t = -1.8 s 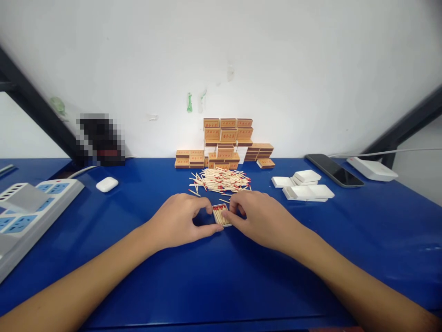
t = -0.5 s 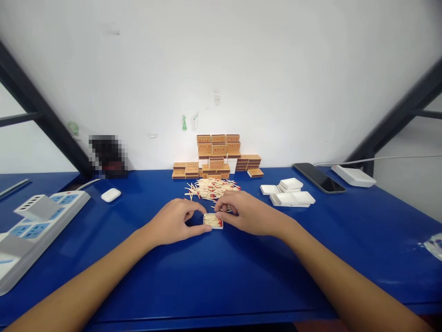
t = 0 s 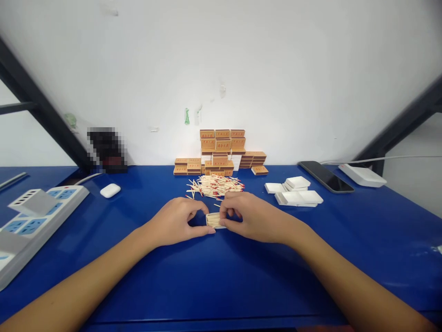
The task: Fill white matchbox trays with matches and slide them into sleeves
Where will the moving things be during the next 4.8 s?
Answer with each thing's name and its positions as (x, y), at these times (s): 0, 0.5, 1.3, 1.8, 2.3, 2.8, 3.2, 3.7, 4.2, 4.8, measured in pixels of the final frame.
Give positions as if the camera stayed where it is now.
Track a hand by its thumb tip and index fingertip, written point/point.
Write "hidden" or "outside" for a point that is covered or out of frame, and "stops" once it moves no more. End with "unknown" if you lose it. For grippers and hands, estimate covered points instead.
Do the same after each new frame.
right hand: (227, 219)/(226, 223) (225, 219)/(224, 222) (221, 220)/(223, 224) (218, 219)/(221, 222) (223, 211)/(224, 216) (222, 211)/(231, 218) (221, 218)/(224, 222) (221, 214)/(219, 218) (218, 220)/(218, 225) (223, 215)/(224, 218)

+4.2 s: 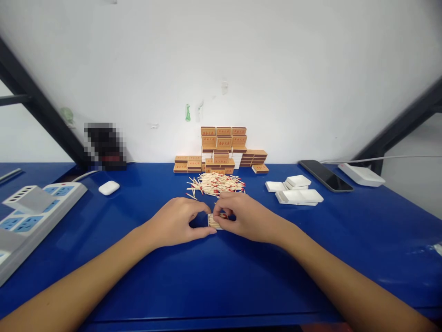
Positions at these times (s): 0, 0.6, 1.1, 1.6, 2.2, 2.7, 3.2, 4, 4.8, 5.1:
white matchbox tray filled with matches: (216, 221) (218, 221) (218, 220) (219, 219) (219, 219) (229, 192) (228, 192) hidden hidden hidden
orange matchbox sleeve: (260, 169) (260, 169) (260, 166) (238, 175) (206, 188) (205, 189) (208, 192) (208, 188) (178, 163) (179, 163)
left hand: (215, 230)/(209, 221) (215, 230)/(210, 220) (216, 230)/(211, 218) (218, 216)/(211, 192) (205, 198)/(204, 180) (202, 197)/(202, 182) (205, 201)/(206, 184) (206, 198)/(205, 180) (178, 168)/(173, 158) (179, 167)/(176, 159)
right hand: (219, 219)/(219, 223) (224, 214)/(225, 217) (253, 169)/(259, 172) (242, 174)/(259, 180) (222, 219)/(229, 210) (234, 202)/(235, 192) (233, 201)/(234, 188) (219, 198)/(218, 178) (228, 197)/(220, 185) (233, 192)/(225, 190)

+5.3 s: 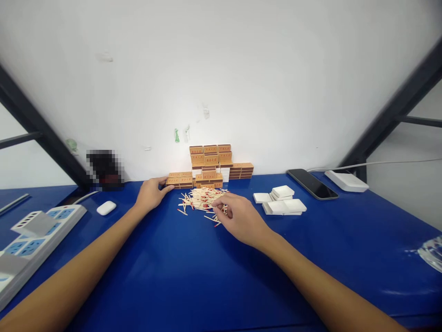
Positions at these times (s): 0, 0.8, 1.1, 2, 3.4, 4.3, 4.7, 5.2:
orange matchbox sleeve: hidden hidden (247, 172) (196, 236) (236, 193) stops
orange matchbox sleeve: (247, 165) (246, 165) (246, 168) (201, 226) (241, 175) stops
white matchbox tray: (262, 197) (262, 197) (262, 197) (262, 197) (204, 241) (206, 237) stops
small bunch of red-tipped matches: hidden hidden hidden hidden hidden (223, 212) (207, 232) (205, 237)
left hand: (174, 185)/(174, 178) (179, 202)/(180, 195) (180, 205)/(181, 198) (197, 250)/(201, 218) (202, 262)/(200, 233) (204, 248)/(202, 236) stops
right hand: (217, 209)/(214, 212) (244, 175)/(242, 167) (246, 175)/(244, 167) (205, 245)/(198, 224) (207, 240)/(207, 227) (225, 213)/(227, 215) (212, 235)/(211, 236) (208, 232)/(205, 231)

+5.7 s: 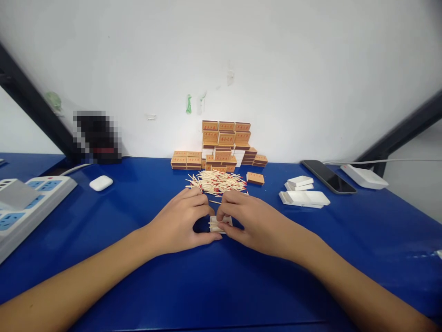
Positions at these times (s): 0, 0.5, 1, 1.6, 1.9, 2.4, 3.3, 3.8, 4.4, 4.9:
small bunch of red-tipped matches: hidden hidden hidden (230, 204) (228, 206) (230, 202) (234, 205) (221, 226) (220, 225) (218, 224)
right hand: (220, 224)/(221, 225) (220, 225)/(220, 226) (221, 226)/(222, 229) (234, 202)/(236, 206) (233, 208)/(234, 211) (238, 199)/(237, 202) (234, 201)/(240, 207) (227, 216)/(225, 217) (231, 225)/(231, 228) (226, 224)/(228, 227)

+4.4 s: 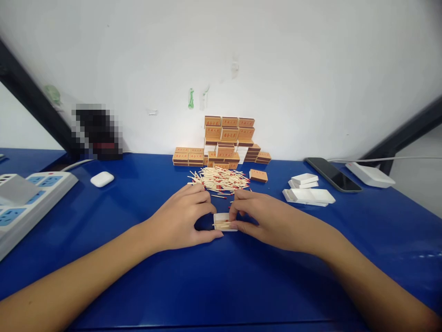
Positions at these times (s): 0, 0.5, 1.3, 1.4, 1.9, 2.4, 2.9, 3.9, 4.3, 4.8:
red-tipped wooden matches: hidden hidden hidden hidden hidden hidden hidden (237, 206) (238, 207) (222, 220)
right hand: (233, 223)/(233, 227) (228, 222)/(231, 225) (227, 216)/(230, 222) (229, 218)/(231, 223) (230, 219)/(232, 224) (227, 221)/(229, 228) (227, 221)/(226, 227) (243, 201)/(241, 204) (242, 202)/(244, 209) (231, 218)/(233, 223)

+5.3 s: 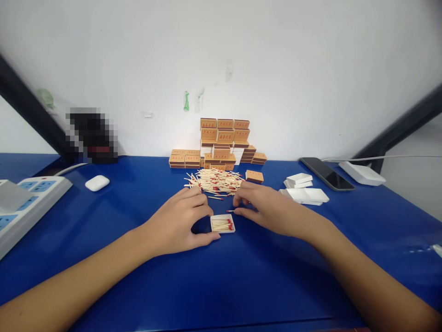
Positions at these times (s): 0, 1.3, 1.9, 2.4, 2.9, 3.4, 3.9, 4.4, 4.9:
red-tipped wooden match: hidden hidden hidden (221, 196) (224, 199) (221, 214) hidden hidden hidden
red-tipped wooden match: hidden hidden hidden hidden hidden hidden (248, 201) (222, 219) hidden
left hand: (220, 235)/(212, 221) (224, 245)/(215, 231) (222, 236)/(211, 221) (221, 231)/(211, 218) (220, 228)/(212, 216) (218, 226)/(211, 215) (220, 234)/(217, 220) (221, 230)/(216, 219) (222, 230)/(218, 217)
right hand: (237, 207)/(240, 210) (227, 211)/(245, 229) (224, 201)/(224, 201) (226, 196)/(228, 198) (228, 195)/(232, 201) (228, 207)/(227, 210) (254, 202)/(258, 203) (227, 215)/(232, 221) (258, 187)/(263, 193)

